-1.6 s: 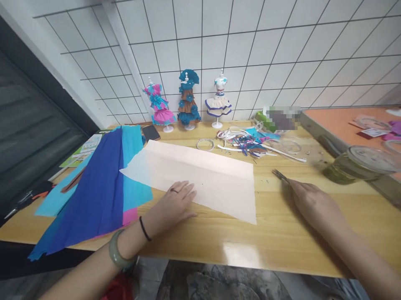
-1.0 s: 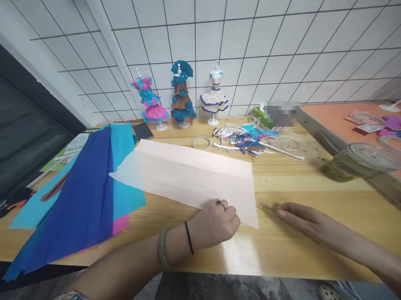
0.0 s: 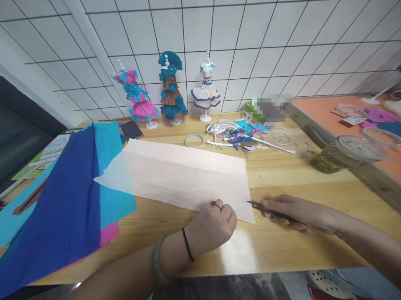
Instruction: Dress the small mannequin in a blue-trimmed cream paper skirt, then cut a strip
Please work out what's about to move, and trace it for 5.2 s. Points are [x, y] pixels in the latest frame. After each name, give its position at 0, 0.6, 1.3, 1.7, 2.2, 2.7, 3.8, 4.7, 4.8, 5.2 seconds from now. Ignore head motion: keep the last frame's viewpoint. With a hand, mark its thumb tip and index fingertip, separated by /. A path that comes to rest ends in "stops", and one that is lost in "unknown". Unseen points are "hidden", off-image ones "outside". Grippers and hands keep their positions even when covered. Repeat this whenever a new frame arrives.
green and yellow thread snips: [268, 210] [264, 206] [261, 203] [260, 203] [260, 203] [269, 207] [249, 220] [248, 225] [247, 225] [242, 219]
left hand: [226, 217]/[226, 221] [226, 217]/[225, 221] [226, 216]/[225, 222] [226, 217]/[224, 223] [226, 217]/[225, 222] [226, 217]/[225, 223] [235, 214]/[237, 212] [232, 215]/[232, 211] [231, 213]/[232, 209] [230, 208]/[231, 207]
right hand: [259, 201]/[269, 218] [256, 197]/[267, 213] [253, 196]/[264, 210] [252, 197]/[261, 209] [251, 196]/[260, 210] [259, 198]/[270, 216] [246, 208]/[244, 229] [241, 213]/[247, 231] [241, 213]/[247, 230] [236, 205]/[240, 227]

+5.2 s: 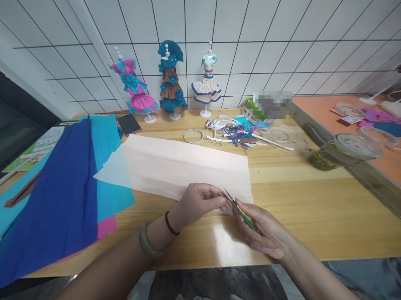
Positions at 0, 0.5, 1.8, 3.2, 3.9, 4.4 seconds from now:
green and yellow thread snips: [242, 212] [240, 214] [225, 196] [279, 192] stops
left hand: [230, 202]/[230, 201] [222, 199]/[221, 202] [215, 193]/[216, 197] [223, 191]/[225, 200] [228, 199]/[230, 191] [227, 201]/[229, 192]
right hand: [235, 200]/[238, 221] [235, 197]/[236, 218] [226, 200]/[222, 210] [227, 193]/[219, 189] [251, 135]/[250, 140] [248, 142]/[245, 142]

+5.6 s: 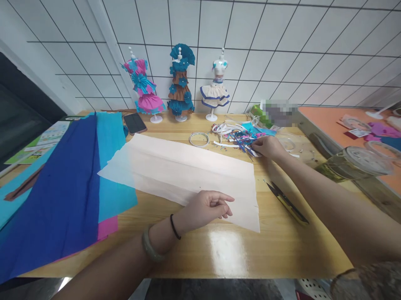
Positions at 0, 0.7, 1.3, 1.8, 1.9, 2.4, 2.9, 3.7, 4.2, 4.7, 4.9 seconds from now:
green and yellow thread snips: [288, 203] [288, 203] [284, 195] [288, 210] [289, 214] [290, 221] [278, 215] [270, 211] stops
left hand: [233, 211]/[235, 204] [232, 213]/[236, 206] [236, 229]/[231, 229] [236, 220]/[244, 217] [234, 218]/[245, 215] [234, 219]/[230, 227] [231, 223]/[229, 232] stops

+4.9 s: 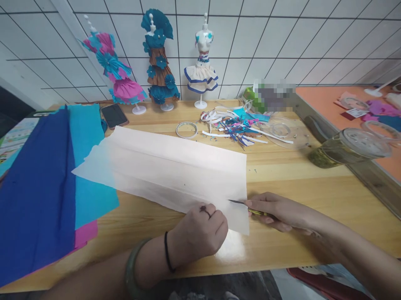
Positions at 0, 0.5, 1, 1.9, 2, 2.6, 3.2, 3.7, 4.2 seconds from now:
green and yellow thread snips: [254, 209] [255, 207] [249, 206] [247, 207] [247, 207] [237, 203] [236, 203] [232, 202] [232, 203]
right hand: [243, 203]/[252, 216] [243, 198]/[251, 215] [235, 198]/[244, 211] [233, 199]/[252, 212] [233, 199]/[252, 212] [228, 197]/[247, 212] [228, 199]/[249, 212] [224, 197]/[238, 210] [224, 200]/[239, 209]

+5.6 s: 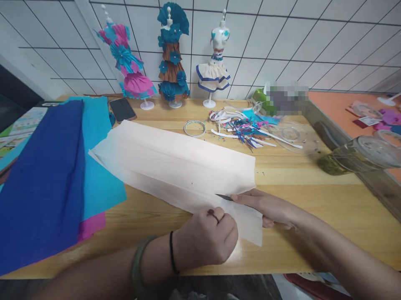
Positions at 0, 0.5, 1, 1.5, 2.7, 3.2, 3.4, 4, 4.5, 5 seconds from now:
green and yellow thread snips: [234, 201] [230, 199] [229, 200] [225, 198] [223, 197] [222, 198] [222, 198] [218, 197] stops
left hand: [229, 229]/[230, 227] [228, 229]/[228, 228] [229, 230]/[229, 228] [229, 230]/[229, 227] [228, 229]/[228, 227] [229, 231]/[229, 229] [230, 232]/[229, 229] [230, 232]/[227, 231] [230, 232]/[227, 235] [231, 233]/[227, 235]
right hand: [231, 197]/[238, 212] [225, 196]/[237, 215] [224, 198]/[236, 214] [220, 196]/[227, 210] [218, 194]/[224, 209] [219, 195]/[227, 210] [218, 196]/[227, 208] [214, 195]/[221, 208] [207, 191]/[219, 204] [208, 192]/[216, 203]

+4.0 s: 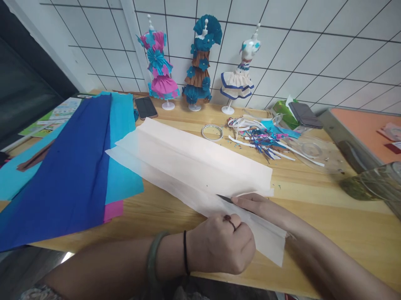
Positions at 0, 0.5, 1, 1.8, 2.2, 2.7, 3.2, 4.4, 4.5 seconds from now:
green and yellow thread snips: [234, 203] [231, 202] [230, 201] [233, 205] [235, 205] [230, 202] [229, 202] [222, 198] [222, 198]
left hand: [247, 240]/[242, 238] [246, 240]/[242, 242] [246, 241]/[241, 242] [250, 240]/[250, 233] [215, 215]/[213, 216] [193, 204]/[191, 208] stops
right hand: [230, 200]/[235, 215] [223, 195]/[233, 211] [223, 196]/[229, 209] [226, 200]/[225, 211] [230, 215]/[232, 219] [231, 203]/[233, 219] [225, 194]/[222, 203] [214, 189]/[215, 206] [214, 189]/[214, 206]

